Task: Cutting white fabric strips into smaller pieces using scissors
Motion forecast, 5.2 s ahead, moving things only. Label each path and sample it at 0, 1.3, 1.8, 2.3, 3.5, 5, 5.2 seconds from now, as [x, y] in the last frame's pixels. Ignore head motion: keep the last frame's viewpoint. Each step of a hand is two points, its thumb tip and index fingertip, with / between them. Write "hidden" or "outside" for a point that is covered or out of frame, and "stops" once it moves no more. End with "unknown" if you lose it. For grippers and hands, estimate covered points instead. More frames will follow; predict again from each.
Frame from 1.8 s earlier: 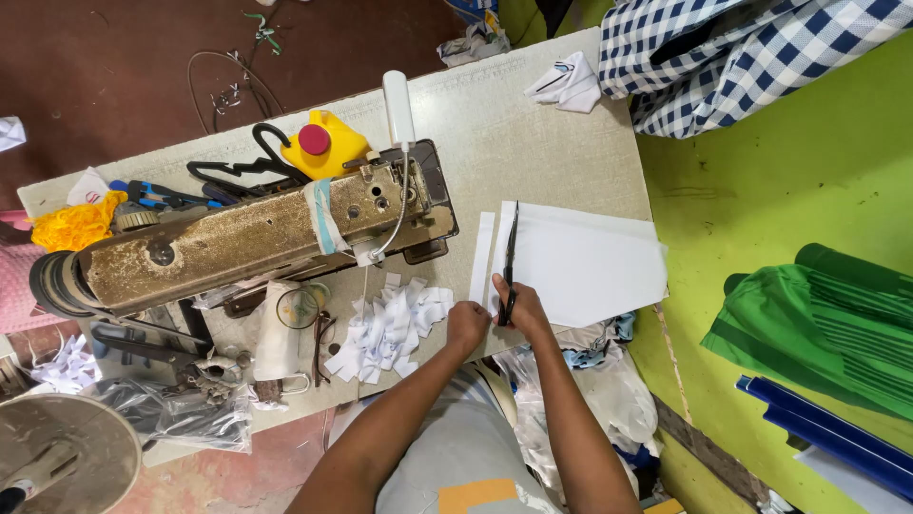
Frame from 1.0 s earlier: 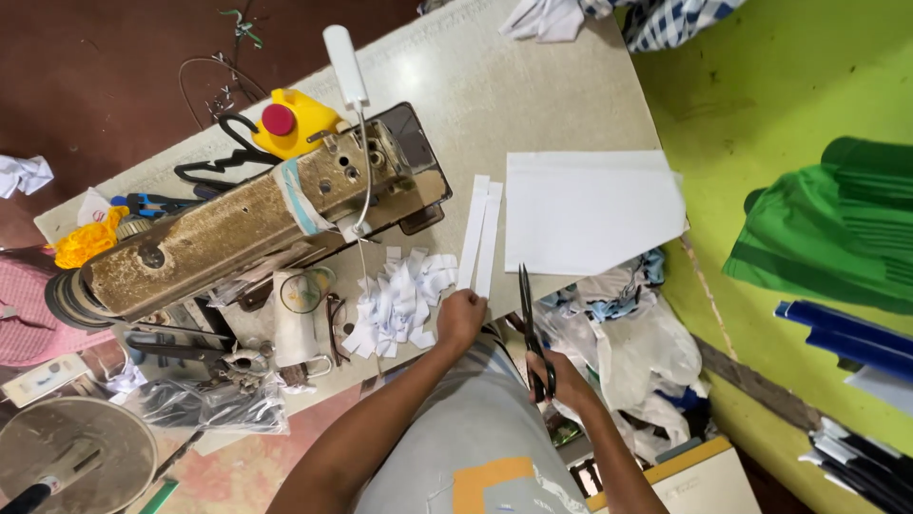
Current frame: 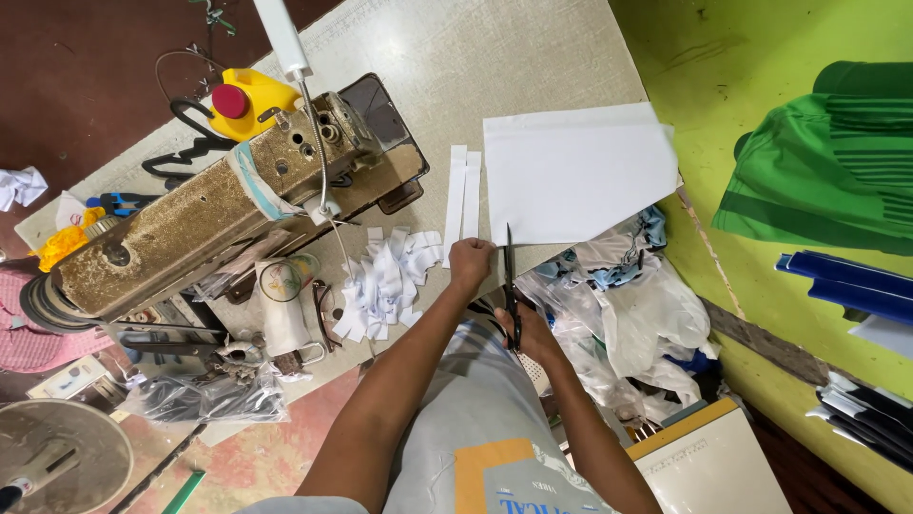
black scissors: [511, 291] [507, 273] [506, 256] [503, 240] [499, 213] [495, 187] [498, 187]
right hand: [489, 307]/[503, 325] [491, 287]/[500, 309] [487, 266]/[499, 291] [483, 248]/[496, 274] [482, 221]/[497, 250] [479, 189]/[492, 226] [476, 194]/[493, 225]

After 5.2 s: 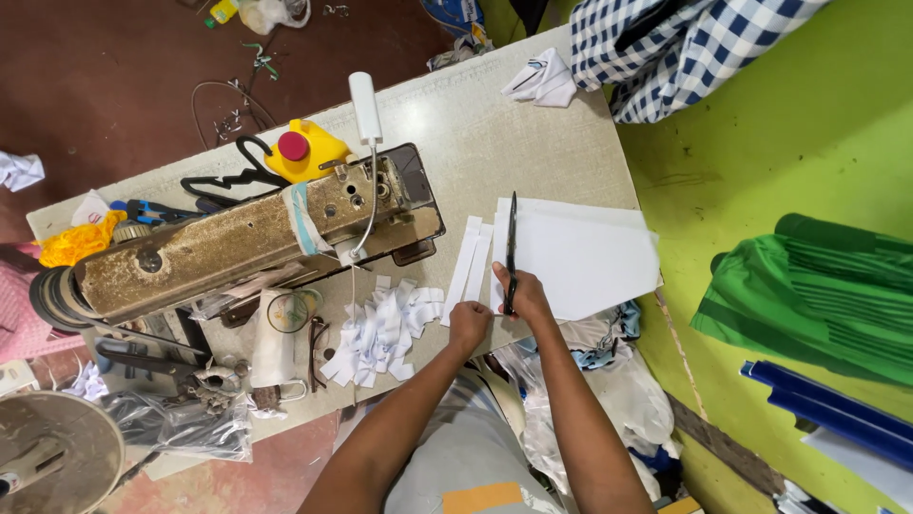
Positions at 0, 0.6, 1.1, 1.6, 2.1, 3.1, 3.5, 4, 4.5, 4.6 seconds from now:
black scissors: [511, 258] [523, 382] [518, 355] [517, 349] [517, 351] [518, 336] [519, 322] [518, 314] [519, 301] [518, 300]
right hand: [491, 262]/[501, 291] [518, 393]/[514, 414] [498, 366]/[502, 385] [501, 363]/[503, 377] [500, 364]/[503, 378] [502, 344]/[507, 366] [503, 331]/[508, 355] [502, 322]/[507, 350] [504, 304]/[505, 328] [501, 304]/[505, 332]

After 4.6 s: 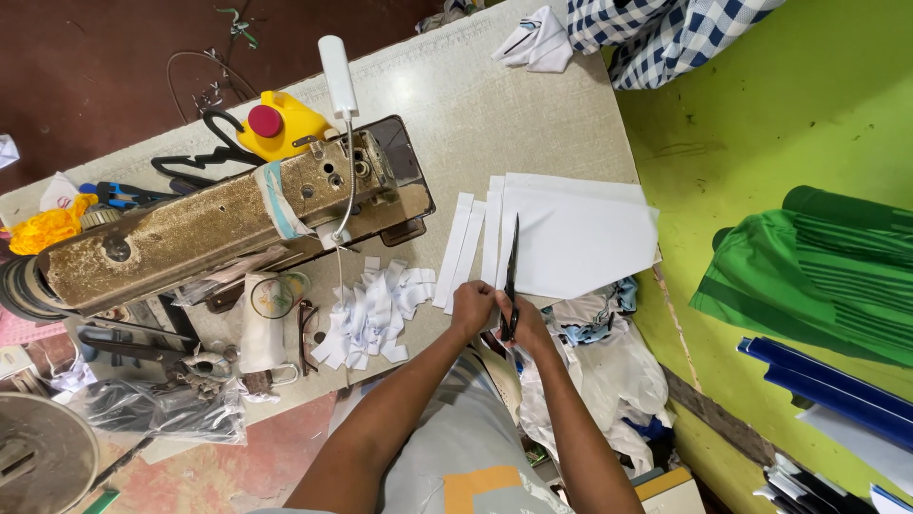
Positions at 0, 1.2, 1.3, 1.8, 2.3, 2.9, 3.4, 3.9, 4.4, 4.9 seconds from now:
black scissors: [509, 283] [511, 251] [511, 250] [510, 257] [513, 238] [567, 272] [572, 260] [592, 238] [588, 226] [506, 231]
bunch of white fabric scraps: [371, 313] [371, 313] [371, 313] [371, 313] [371, 313] [371, 313] [376, 314] [378, 305] [399, 300] [385, 311]
left hand: [495, 291]/[496, 295] [496, 293]/[496, 295] [496, 293]/[496, 295] [496, 292]/[497, 296] [494, 292]/[496, 295] [498, 273]/[489, 236] [403, 330]/[407, 312] [395, 338]/[359, 293] [388, 331]/[380, 293] [378, 346]/[376, 303]
right hand: [492, 287]/[496, 315] [495, 255]/[502, 286] [494, 253]/[501, 284] [494, 259]/[501, 291] [496, 240]/[505, 275] [548, 284]/[548, 304] [543, 285]/[557, 294] [565, 263]/[593, 271] [565, 252]/[591, 256] [485, 258]/[509, 257]

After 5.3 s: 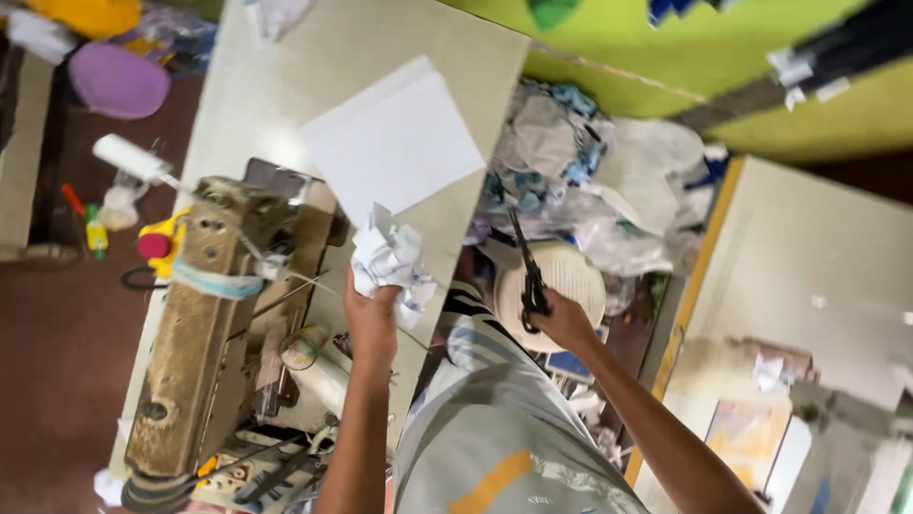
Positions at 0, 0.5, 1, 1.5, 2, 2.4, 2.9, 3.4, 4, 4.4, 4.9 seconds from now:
black scissors: [531, 276] [580, 394] [597, 389] [619, 371] [568, 310] [491, 276] [445, 293] [419, 280] [407, 272] [409, 273] [401, 265]
bunch of white fabric scraps: [389, 260] [563, 206] [654, 171] hidden hidden hidden hidden hidden hidden hidden hidden
left hand: [405, 282]/[374, 248] [581, 225]/[568, 192] [666, 181]/[666, 163] [574, 250]/[575, 226] [449, 152]/[430, 124] [446, 157]/[428, 129] [389, 222]/[377, 200] [374, 239]/[385, 248] [389, 239]/[393, 240] stops
right hand: [519, 317]/[533, 304] [567, 412]/[572, 416] [589, 408]/[591, 412] [621, 395]/[610, 390] [569, 343]/[564, 344] [485, 296]/[491, 315] [444, 304]/[454, 322] [415, 296]/[428, 312] [396, 288]/[416, 300] [399, 291]/[419, 304] [390, 283]/[413, 295]

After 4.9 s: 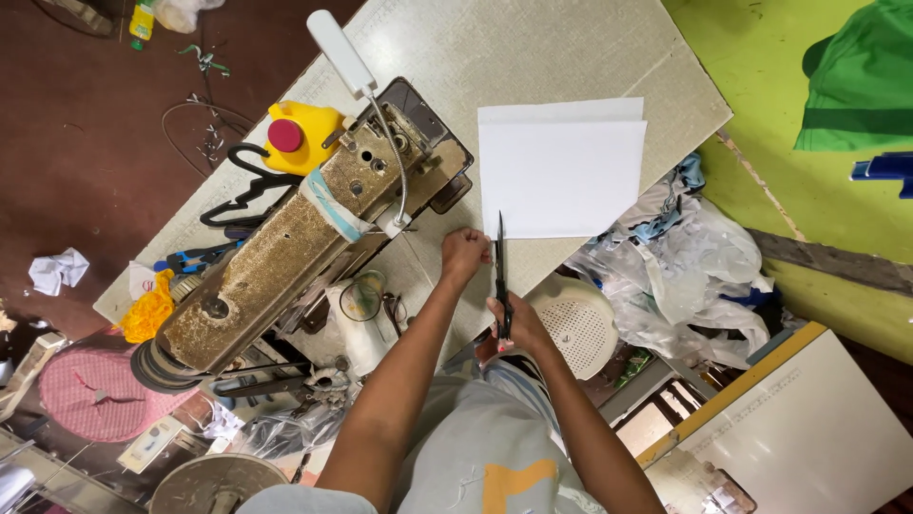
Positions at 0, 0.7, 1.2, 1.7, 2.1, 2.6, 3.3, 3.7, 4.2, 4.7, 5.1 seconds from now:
black scissors: [501, 283] [496, 258] [497, 245] [494, 224] [494, 221] [491, 202] [487, 186] [487, 194] [487, 173] [513, 304] [513, 304]
white fabric strip: hidden hidden hidden hidden hidden hidden hidden hidden [484, 178] [463, 219] [466, 206]
left hand: [487, 240]/[490, 242] [488, 238]/[490, 243] [484, 239]/[490, 244] [484, 242]/[490, 243] [482, 239]/[488, 244] [483, 239]/[488, 242] [483, 240]/[487, 243] [481, 237]/[486, 242] [484, 240]/[488, 243] [457, 278]/[451, 270] [486, 242]/[489, 261]
right hand: [485, 297]/[494, 314] [479, 271]/[491, 292] [482, 259]/[494, 282] [480, 233]/[489, 260] [481, 231]/[491, 259] [475, 211]/[487, 240] [472, 194]/[484, 225] [469, 201]/[483, 235] [467, 179]/[483, 212] [508, 317]/[509, 337] [505, 317]/[504, 337]

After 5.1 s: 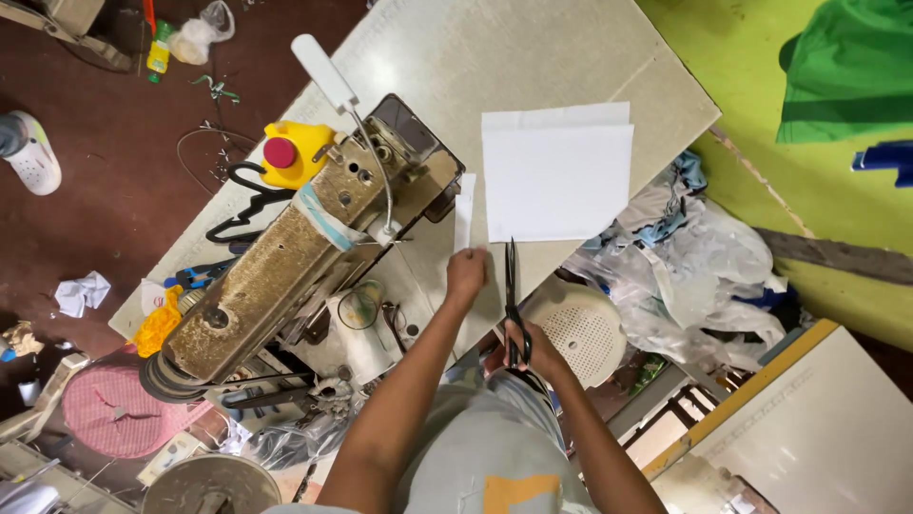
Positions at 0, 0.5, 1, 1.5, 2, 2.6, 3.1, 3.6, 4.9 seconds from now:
black scissors: [512, 308] [510, 290] [507, 290] [505, 270] [503, 266] [497, 246] [496, 228] [493, 210] [489, 193]
left hand: [484, 249]/[488, 267] [491, 243]/[493, 247] stops
right hand: [505, 322]/[505, 341] [495, 303]/[505, 322] [489, 299]/[500, 323] [489, 282]/[498, 305] [487, 278]/[499, 302] [480, 256]/[491, 285] [481, 238]/[493, 265] [476, 218]/[487, 246] [472, 200]/[485, 235]

